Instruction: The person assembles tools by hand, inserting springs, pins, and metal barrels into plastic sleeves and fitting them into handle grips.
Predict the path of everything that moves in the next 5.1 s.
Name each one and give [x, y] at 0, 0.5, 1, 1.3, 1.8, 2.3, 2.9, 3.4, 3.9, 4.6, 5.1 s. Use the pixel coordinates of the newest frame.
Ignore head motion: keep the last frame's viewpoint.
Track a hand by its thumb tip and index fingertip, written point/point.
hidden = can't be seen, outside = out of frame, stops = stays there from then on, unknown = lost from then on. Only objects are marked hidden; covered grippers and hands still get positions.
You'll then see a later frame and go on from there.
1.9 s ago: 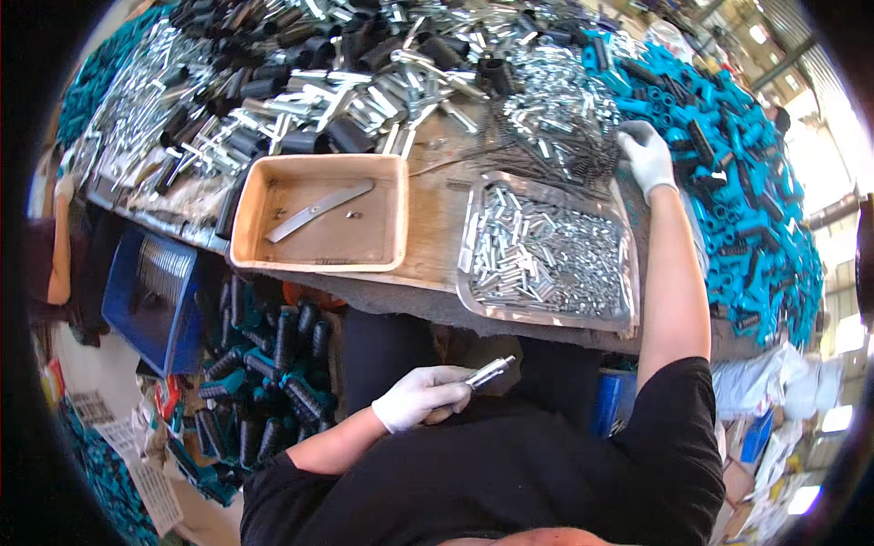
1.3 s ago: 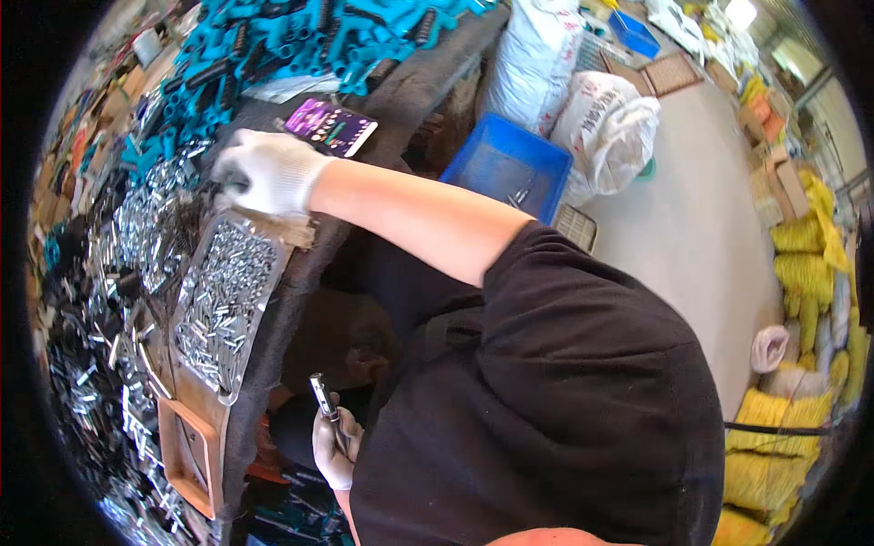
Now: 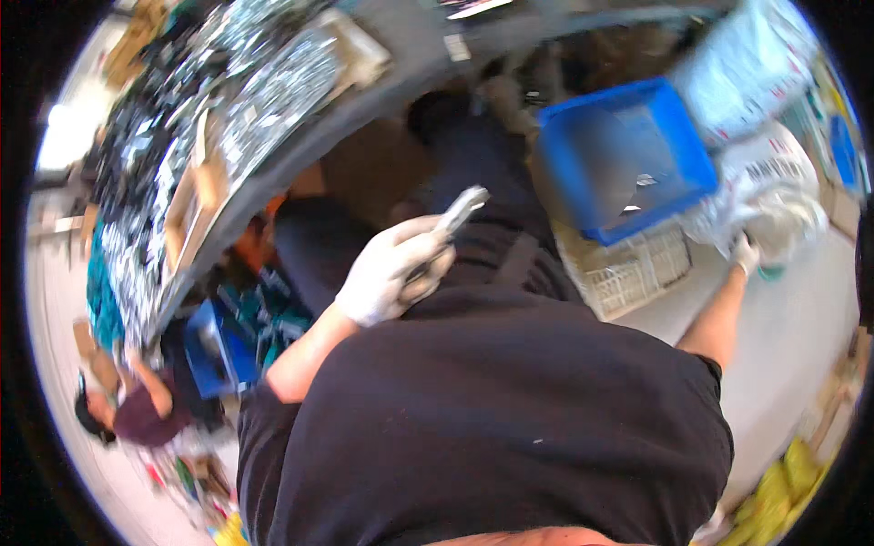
metal barrel: [452, 222] [470, 206] [518, 189] [517, 183] [507, 188] [471, 204] [448, 209] [439, 206] [421, 205] [325, 238] [314, 231]
white woven sack with black lettering: [762, 195] [761, 192] [762, 188] [751, 178] [754, 191] [755, 180] [759, 181] [760, 190] [764, 164] stops
bunch of dark springs: hidden hidden hidden hidden hidden hidden [804, 210] [798, 264] [837, 202] [178, 83] [214, 92]
left hand: [439, 233]/[458, 234] [459, 210]/[478, 208] [517, 194]/[522, 202] [513, 188]/[520, 191] [502, 194]/[512, 191] [467, 205]/[481, 210] [433, 215]/[457, 210] [421, 210]/[451, 206] [402, 216]/[437, 207] [315, 250]/[341, 234] [303, 246]/[330, 224]
right hand: [740, 230]/[741, 229] [743, 201]/[746, 205] [528, 14]/[535, 8] [473, 19]/[479, 10] [508, 4]/outside [740, 149]/[752, 147] [796, 189]/[806, 198] [801, 245]/[804, 256] unknown

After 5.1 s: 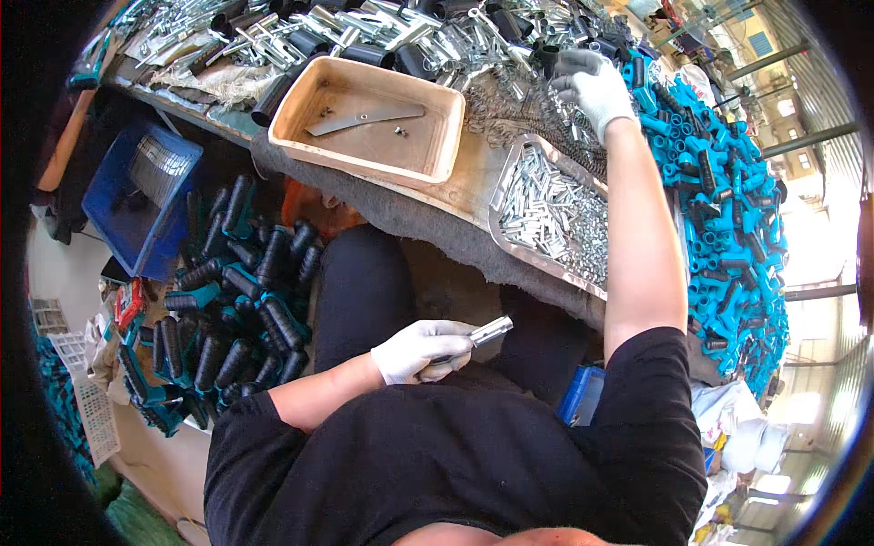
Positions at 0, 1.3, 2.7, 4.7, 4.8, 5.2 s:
metal barrel: [478, 336] [481, 341] [514, 361] [499, 399] [496, 400] [488, 399]
bunch of dark springs: [549, 98] hidden [586, 148] stops
left hand: [468, 344]/[485, 338] [474, 350]/[488, 344] [507, 366]/[495, 382] [517, 381]/[505, 401] [514, 380]/[502, 400] [506, 377]/[492, 397]
right hand: [565, 74]/[557, 55] [610, 215]/[603, 196] [652, 237]/[652, 231] [570, 350]/[572, 356] [568, 349]/[570, 357] [558, 345]/[559, 354]

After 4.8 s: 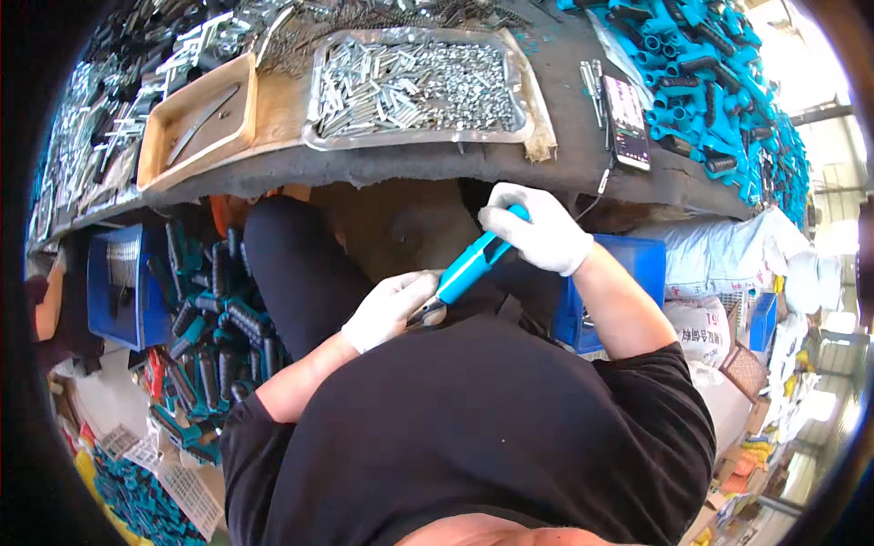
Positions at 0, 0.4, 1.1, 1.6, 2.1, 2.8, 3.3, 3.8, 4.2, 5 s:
metal barrel: [426, 310] [421, 311] hidden hidden hidden hidden hidden hidden hidden [338, 304]
teal slotted plastic sleeve: [479, 257] [471, 259] [443, 274] [376, 226] [370, 224] [404, 231] [444, 200] [440, 221] [427, 233] [362, 211]
small metal pin: hidden hidden hidden hidden hidden [415, 227] [452, 191] [452, 210] [436, 221] hidden
left hand: [437, 279]/[437, 307] [430, 279]/[427, 308] [422, 263]/[447, 275] [355, 231]/[390, 218] [347, 231]/[381, 216] [388, 252]/[406, 232] [399, 240]/[423, 226] [407, 257]/[424, 275] [402, 260]/[414, 273] [337, 248]/[384, 245]
right hand: [480, 219]/[498, 228] [473, 219]/[489, 230] [446, 234]/[457, 247] [421, 99]/[418, 90] [408, 121]/[401, 110] [420, 244]/[419, 232] [446, 215]/[482, 147] [445, 239]/[455, 156] [434, 243]/[434, 175] [375, 124]/[372, 100]

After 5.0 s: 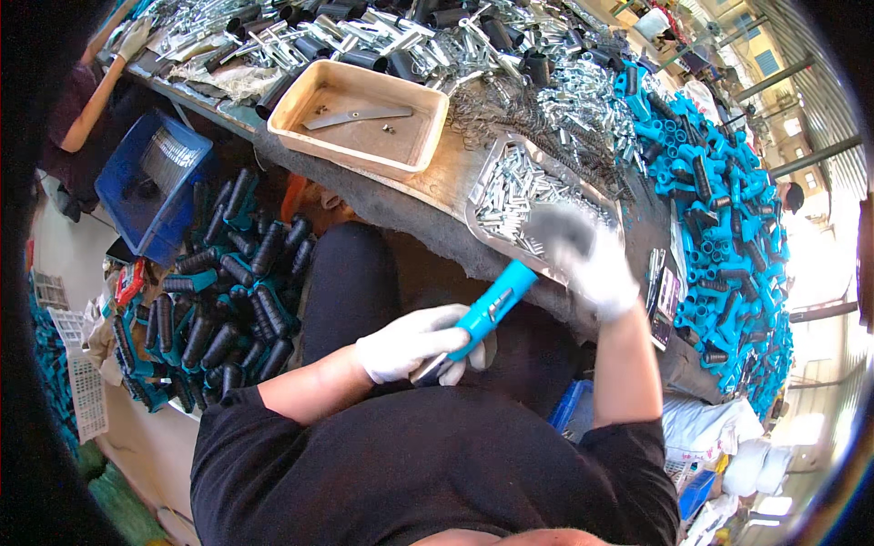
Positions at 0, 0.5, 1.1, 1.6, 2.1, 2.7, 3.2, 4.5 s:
metal barrel: [429, 369] [410, 319] hidden hidden hidden hidden hidden hidden
teal slotted plastic sleeve: [492, 308] [463, 254] [496, 311] [506, 312] [494, 312] [496, 313] [516, 311] [521, 342]
black ribbed grip sleeve: [537, 71] [556, 75] [579, 219] stops
small metal roller: hidden hidden hidden hidden hidden hidden [607, 276] [519, 345]
left hand: [472, 332]/[482, 339] [447, 268]/[465, 284] [492, 332]/[488, 331] [504, 333]/[497, 331] [492, 333]/[487, 326] [493, 334]/[490, 326] [509, 330]/[509, 326] [511, 362]/[513, 319]
right hand: [539, 250]/[535, 223] [569, 81]/[572, 68] [603, 212]/[608, 200] [571, 267]/[572, 265] [592, 249]/[591, 245] [575, 254]/[575, 252] [614, 277]/[616, 271] [530, 337]/[544, 309]

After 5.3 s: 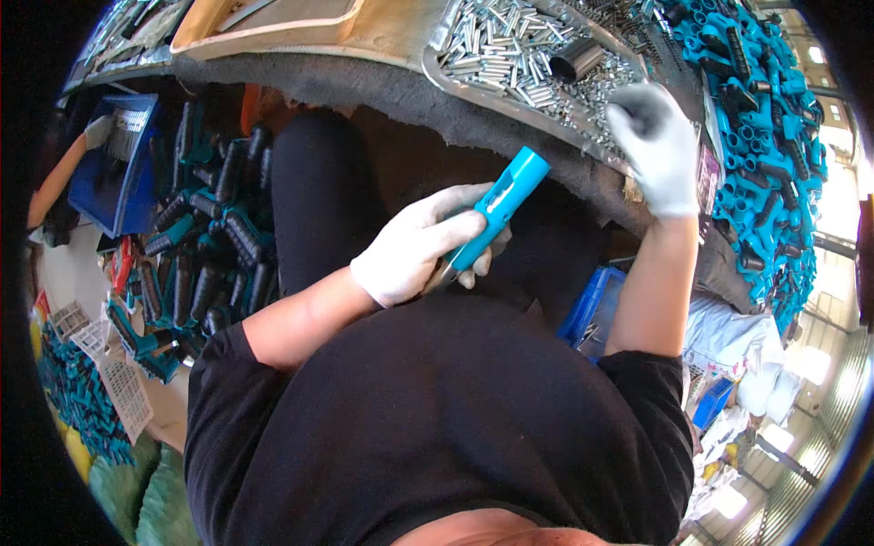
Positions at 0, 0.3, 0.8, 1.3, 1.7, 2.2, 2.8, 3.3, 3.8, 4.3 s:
metal barrel: [441, 278] [446, 284] [450, 261] [454, 239] [431, 234] hidden hidden hidden hidden hidden
teal slotted plastic sleeve: [498, 207] [501, 205] [505, 237] [448, 142] [433, 129] [463, 178] [505, 265] [466, 248] [490, 194] [509, 201]
black ribbed grip sleeve: [576, 60] [576, 60] [576, 60] [576, 60] [576, 60] [599, 128] [572, 256] [494, 244] [473, 201] [492, 209]
single coil spring: hidden hidden hidden hidden hidden hidden hidden hidden [647, 47] [670, 52]
left hand: [484, 213]/[498, 195] [487, 215]/[505, 194] [497, 283]/[503, 242] [462, 158]/[471, 141] [428, 123]/[458, 126] [461, 186]/[473, 182] [498, 290]/[498, 274] [506, 288]/[508, 238] [489, 241]/[471, 226] [502, 250]/[490, 227]
right hand: [611, 112]/[609, 104] [513, 229]/[521, 216] [496, 276]/[501, 219] [448, 252]/[438, 236] [528, 136]/[538, 124] [594, 154]/[607, 131] [573, 278]/[580, 206] [490, 245]/[500, 222] [654, 61]/[657, 49] [684, 55]/[683, 46]

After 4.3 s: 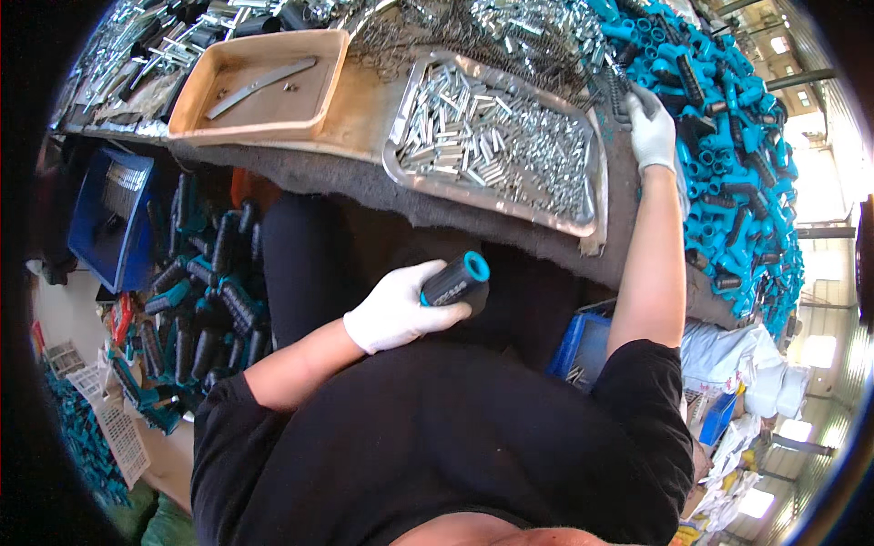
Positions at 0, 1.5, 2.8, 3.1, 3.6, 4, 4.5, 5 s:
teal slotted plastic sleeve: [470, 270] [477, 305] hidden hidden hidden hidden hidden hidden
black ribbed grip sleeve: [452, 281] [470, 313] [504, 373] [505, 381] [467, 363] [472, 366] [505, 372] [494, 354]
single coil spring: [617, 96] [489, 295] hidden hidden hidden hidden hidden hidden
teal and black pistol handle: hidden [710, 267] [617, 431] [632, 356] [557, 376] [578, 406] [622, 348] [588, 374]
left hand: [466, 315]/[456, 295] [477, 338]/[474, 321] [503, 403]/[485, 382] [504, 406]/[485, 375] [452, 373]/[454, 353] [468, 387]/[463, 363] [499, 401]/[491, 374] [477, 373]/[478, 348]
right hand: [630, 95]/[630, 86] [715, 268]/[741, 277] [625, 493]/[645, 411] [595, 378]/[656, 310] [562, 394]/[570, 357] [598, 380]/[578, 352] [598, 366]/[644, 319] [586, 397]/[597, 361]

